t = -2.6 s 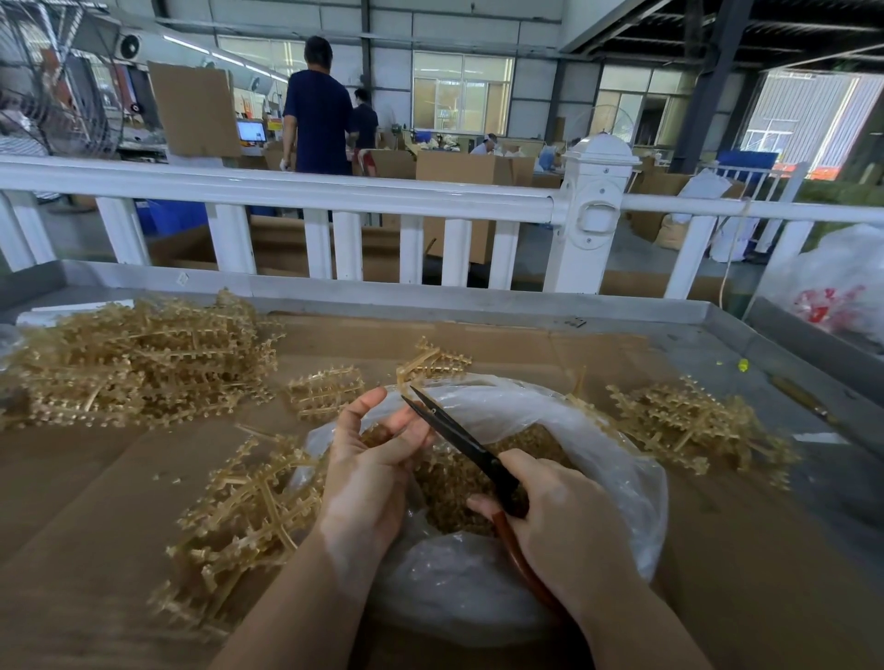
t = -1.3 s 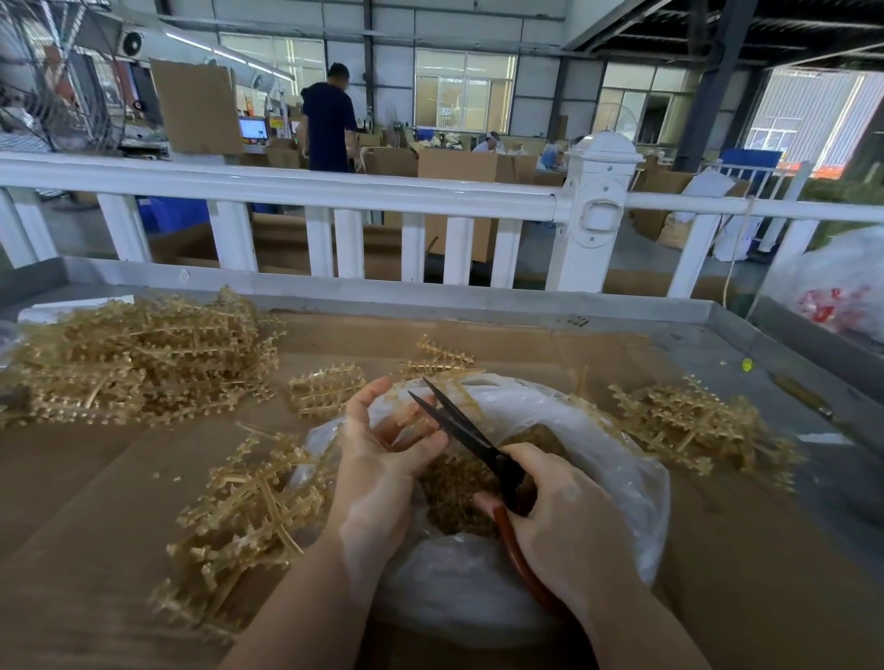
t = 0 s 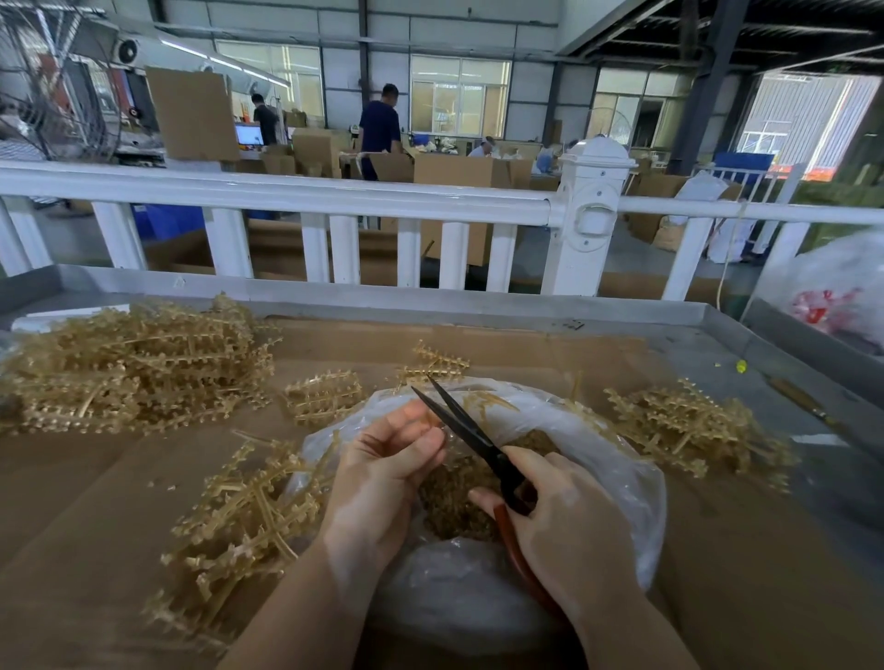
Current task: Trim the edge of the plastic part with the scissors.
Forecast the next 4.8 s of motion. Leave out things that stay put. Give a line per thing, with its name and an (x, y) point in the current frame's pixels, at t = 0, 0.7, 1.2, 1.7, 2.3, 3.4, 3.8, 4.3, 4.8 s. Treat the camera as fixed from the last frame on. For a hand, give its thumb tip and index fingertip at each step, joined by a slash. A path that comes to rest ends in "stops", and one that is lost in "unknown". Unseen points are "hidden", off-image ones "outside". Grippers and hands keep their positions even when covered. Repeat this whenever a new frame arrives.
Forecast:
gold plastic sprue with small parts: (445, 421) (436, 414) (438, 416) (436, 416) (438, 420) (447, 445) (447, 452) (450, 459) (456, 465)
left hand: (440, 444)/(435, 406) (432, 436)/(417, 386) (446, 441)/(417, 409) (443, 442)/(419, 403) (429, 431)/(407, 395) (422, 425)/(417, 422) (431, 430)/(440, 421) (440, 439)/(447, 432) (449, 443)/(454, 445)
right hand: (467, 488)/(488, 449) (463, 498)/(479, 466) (463, 497)/(481, 476) (462, 501)/(489, 487) (471, 485)/(491, 472) (461, 493)/(483, 469) (462, 497)/(484, 474) (457, 499)/(482, 477) (483, 490)/(490, 470)

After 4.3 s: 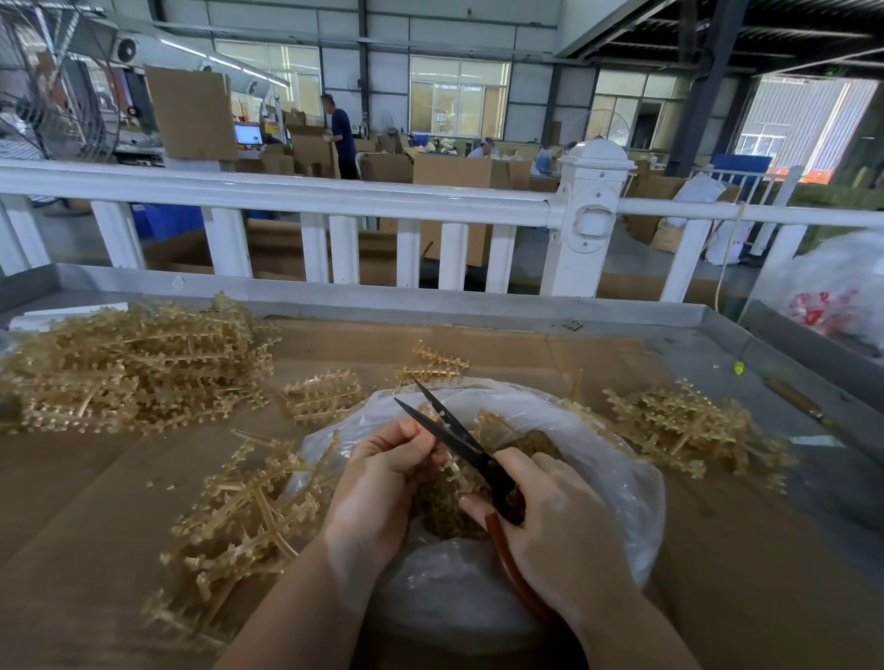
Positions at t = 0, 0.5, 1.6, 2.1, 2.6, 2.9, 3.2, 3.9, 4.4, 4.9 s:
left hand: (439, 439)/(446, 433) (448, 444)/(453, 445) (417, 414)/(422, 418) (414, 420)/(425, 426) (414, 417)/(422, 430) (417, 422)/(427, 431) (422, 430)/(430, 437) (432, 432)/(441, 435) (433, 435)/(444, 438) (430, 430)/(435, 432)
right hand: (456, 499)/(481, 478) (481, 491)/(489, 471) (468, 501)/(479, 484) stops

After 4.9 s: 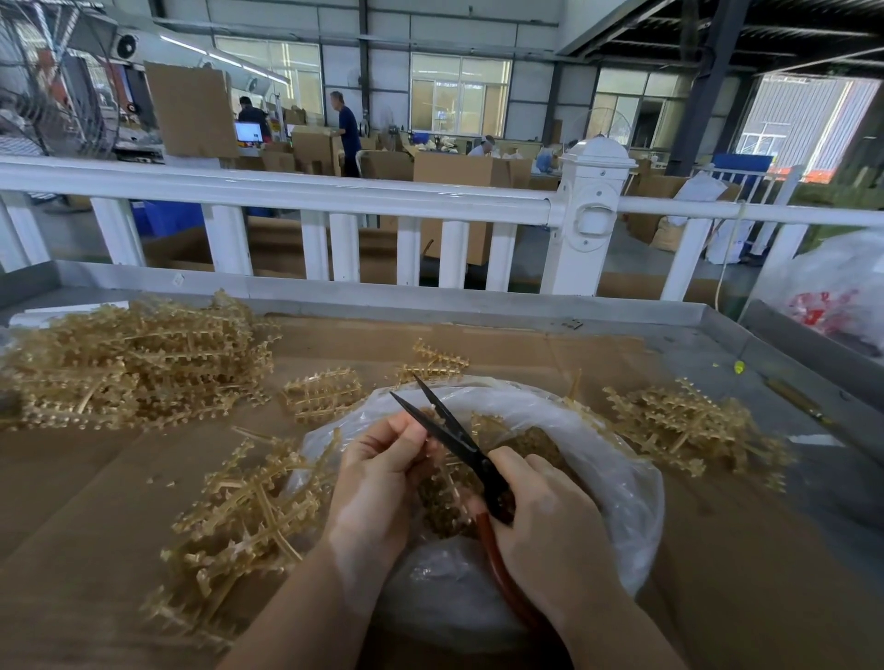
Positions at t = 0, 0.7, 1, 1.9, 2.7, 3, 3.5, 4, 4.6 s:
black scissors with red handles: (486, 471) (484, 473) (486, 469) (489, 438) (578, 394) (556, 410) (538, 419) (499, 443) (493, 464)
gold plastic sprue with small parts: (445, 466) (444, 463) (446, 461) (456, 441) (495, 421) (475, 421) (463, 423) (410, 408) (386, 416)
left hand: (430, 427)/(434, 429) (431, 425)/(439, 428) (440, 426)/(444, 438) (456, 409)/(471, 413) (480, 405)/(487, 406) (504, 457)/(502, 437) (512, 474)/(493, 438) (442, 423)/(435, 415) (437, 425)/(430, 421)
right hand: (467, 499)/(479, 473) (459, 489)/(475, 477) (462, 492)/(479, 480) (470, 454)/(466, 436) (538, 409)/(537, 379) (519, 429)/(518, 402) (503, 435)/(501, 404) (461, 458)/(484, 452) (459, 492)/(476, 463)

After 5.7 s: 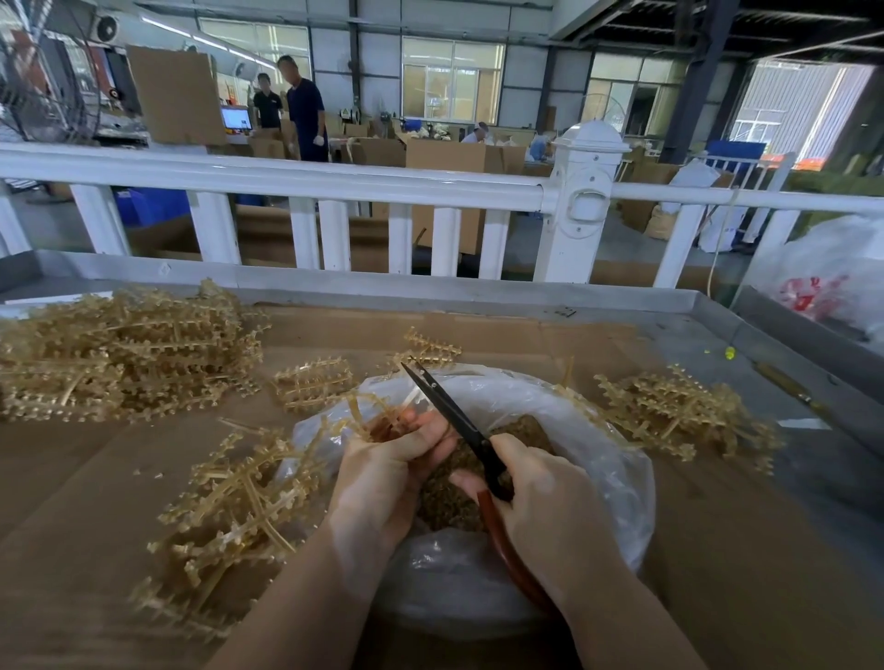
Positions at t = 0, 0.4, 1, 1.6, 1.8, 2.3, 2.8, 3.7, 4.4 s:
gold plastic sprue with small parts: (389, 414) (377, 413) (383, 425) (394, 427) (398, 426) (400, 423) (400, 424) (404, 426) (405, 428)
left hand: (444, 430)/(431, 410) (401, 398)/(391, 375) (426, 420)/(395, 415) (421, 415)/(420, 405) (430, 417)/(429, 408) (419, 411)/(413, 381) (417, 411)/(426, 387) (436, 420)/(430, 389) (420, 402)/(407, 401)

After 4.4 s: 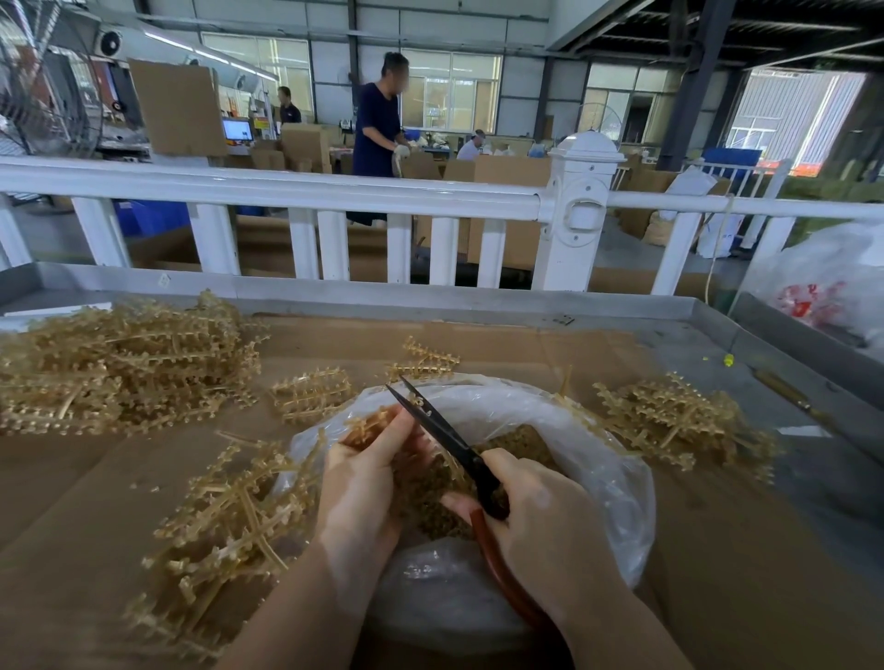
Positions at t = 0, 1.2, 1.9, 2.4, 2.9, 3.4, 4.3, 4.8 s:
black scissors with red handles: (479, 472) (484, 474) (484, 475) (481, 476) (481, 474) (483, 475) (482, 467) (491, 459)
left hand: (418, 412)/(405, 411) (424, 413)/(429, 417) (419, 424)/(426, 422) (419, 422)/(413, 414) (422, 425)/(425, 417) (423, 428)/(425, 420) (435, 433)/(438, 430) (398, 398)/(418, 380)
right hand: (440, 490)/(466, 484) (462, 489)/(463, 478) (460, 497)/(463, 478) (453, 495)/(463, 468) (449, 496)/(467, 454) (466, 493)/(474, 457) (469, 479)/(476, 481) (478, 476)/(484, 471)

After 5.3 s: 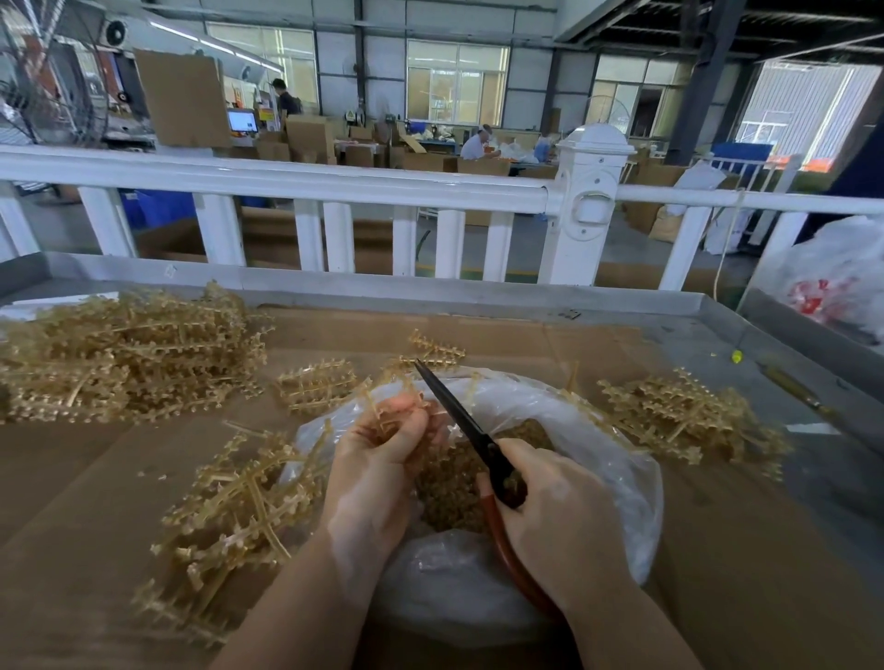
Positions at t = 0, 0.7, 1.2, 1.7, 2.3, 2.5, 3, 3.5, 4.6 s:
gold plastic sprue with small parts: (414, 410) (414, 410) (394, 401) (375, 404) (386, 408) (391, 406) (409, 409) (417, 424) (436, 440)
left hand: (427, 415)/(426, 397) (430, 417)/(427, 408) (417, 415)/(414, 399) (403, 412)/(400, 394) (416, 421)/(415, 400) (419, 418)/(412, 396) (441, 435)/(427, 409) (430, 411)/(437, 415) (435, 426)/(449, 425)
right hand: (481, 474)/(482, 454) (463, 474)/(479, 451) (458, 477)/(474, 453) (447, 495)/(464, 460) (445, 489)/(461, 468) (447, 488)/(468, 477) (448, 481)/(480, 484) (456, 474)/(481, 464) (452, 481)/(477, 467)

